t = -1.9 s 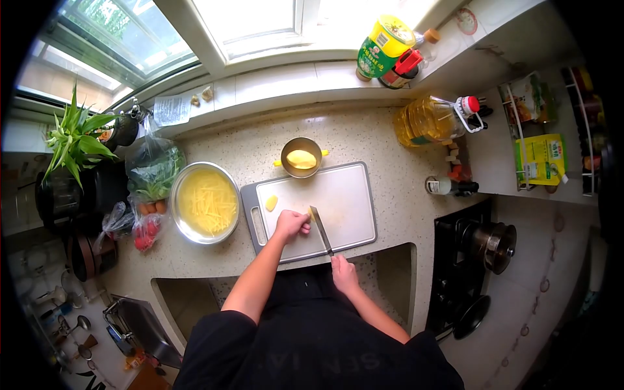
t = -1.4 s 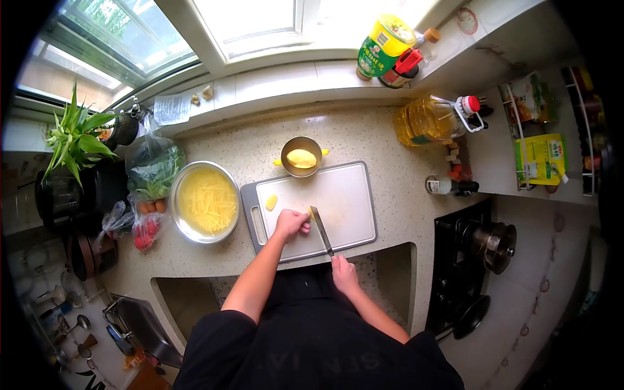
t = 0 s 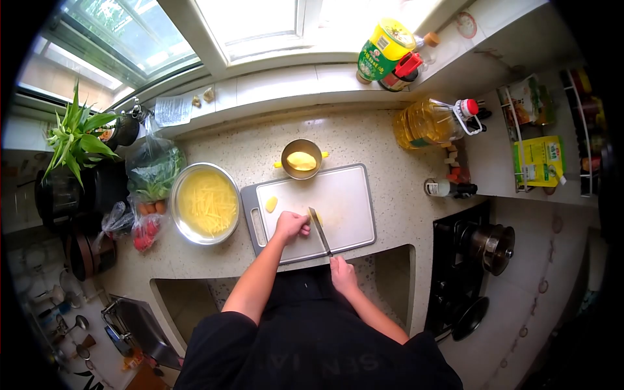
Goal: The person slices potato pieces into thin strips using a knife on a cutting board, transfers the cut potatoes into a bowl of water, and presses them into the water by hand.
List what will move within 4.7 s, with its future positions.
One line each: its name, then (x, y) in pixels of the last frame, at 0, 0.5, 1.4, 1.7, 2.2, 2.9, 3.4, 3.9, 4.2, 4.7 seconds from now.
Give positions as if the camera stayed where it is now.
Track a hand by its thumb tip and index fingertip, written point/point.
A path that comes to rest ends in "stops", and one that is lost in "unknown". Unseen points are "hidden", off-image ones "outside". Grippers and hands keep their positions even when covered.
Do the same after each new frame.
cleaver with wooden handle: (322, 235) (321, 235) (336, 229) (361, 225) (374, 229) (377, 221) (368, 215) (349, 212) (329, 210) (354, 223)
bunch of thin potato strips: (314, 217) (317, 218) (328, 214) (357, 209) (372, 213) (373, 204) (364, 198) (341, 195) (319, 193) (349, 205)
left hand: (309, 217)/(309, 225) (309, 216)/(309, 225) (308, 218)/(306, 223) (308, 221)/(308, 215) (324, 214)/(319, 213) (328, 215)/(326, 213) (326, 216)/(324, 213) (299, 218)/(296, 216) (252, 219)/(249, 219) (308, 217)/(309, 212)
right hand: (332, 258)/(335, 264) (330, 259)/(334, 265) (340, 258)/(352, 257) (359, 256)/(373, 255) (371, 258)/(382, 260) (379, 250)/(388, 251) (371, 246)/(383, 244) (354, 243)/(367, 241) (335, 241)/(349, 239) (354, 254)/(366, 254)

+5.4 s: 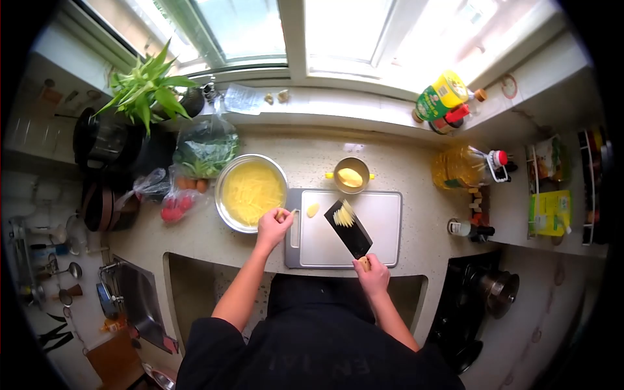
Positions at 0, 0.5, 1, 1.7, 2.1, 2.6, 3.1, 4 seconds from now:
cleaver with wooden handle: (350, 232) (281, 211) (268, 215) (262, 220) (288, 214) (379, 238) (377, 248) (353, 255)
bunch of thin potato strips: (343, 215) (267, 197) (255, 194) hidden hidden hidden hidden hidden
small potato slice: (312, 210) (312, 210) (312, 210) (312, 210) (312, 210) (314, 208) (342, 237) (339, 233)
left hand: (291, 216)/(287, 216) (255, 221)/(250, 203) (260, 223)/(253, 203) (260, 232)/(257, 217) (251, 220)/(250, 205) (315, 214)/(312, 202) (342, 236)/(344, 234) (336, 239)/(341, 234)
right hand: (353, 261)/(366, 259) (294, 238)/(309, 233) (279, 241)/(293, 234) (275, 245)/(291, 238) (299, 243)/(313, 241) (376, 265)/(370, 272) (379, 275)/(379, 280) (362, 276)/(365, 282)

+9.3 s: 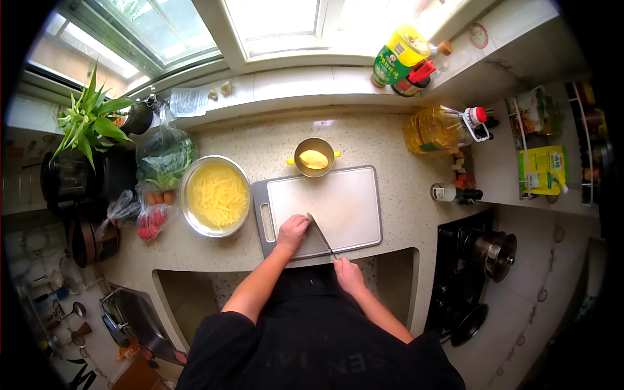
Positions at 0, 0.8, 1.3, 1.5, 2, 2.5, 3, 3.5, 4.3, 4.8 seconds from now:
cleaver with wooden handle: (324, 238) (324, 239) (323, 242) (323, 242) (346, 237) (356, 236) (335, 227) (252, 219) (229, 232) (303, 216)
small potato slice: (309, 218) (309, 220) (314, 222) (314, 222) (339, 219) (351, 219) (326, 208) (235, 202) hidden hidden
left hand: (305, 226)/(309, 222) (306, 225)/(309, 222) (301, 224)/(302, 222) (300, 224)/(301, 223) (309, 221)/(311, 215) (311, 219)/(311, 218) (282, 217)/(280, 214) (203, 210)/(200, 206) (186, 207)/(182, 195) (230, 206)/(220, 180)
right hand: (335, 261)/(341, 265) (335, 263)/(340, 266) (335, 265)/(339, 268) (334, 264)/(340, 268) (354, 265)/(360, 265) (365, 265)/(371, 266) (348, 257)/(358, 254) (275, 244)/(289, 237) (248, 252)/(261, 242) (306, 248)/(320, 248)

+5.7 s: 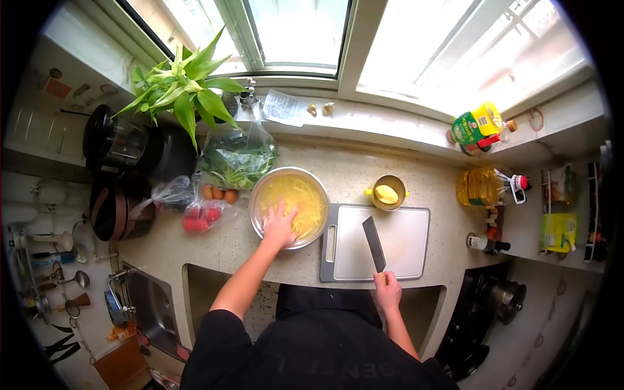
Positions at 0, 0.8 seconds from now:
cleaver with wooden handle: (374, 248) (390, 256)
left hand: (297, 234)/(299, 207) (307, 216)/(302, 197)
right hand: (376, 275)/(383, 277) (390, 282)/(394, 285)

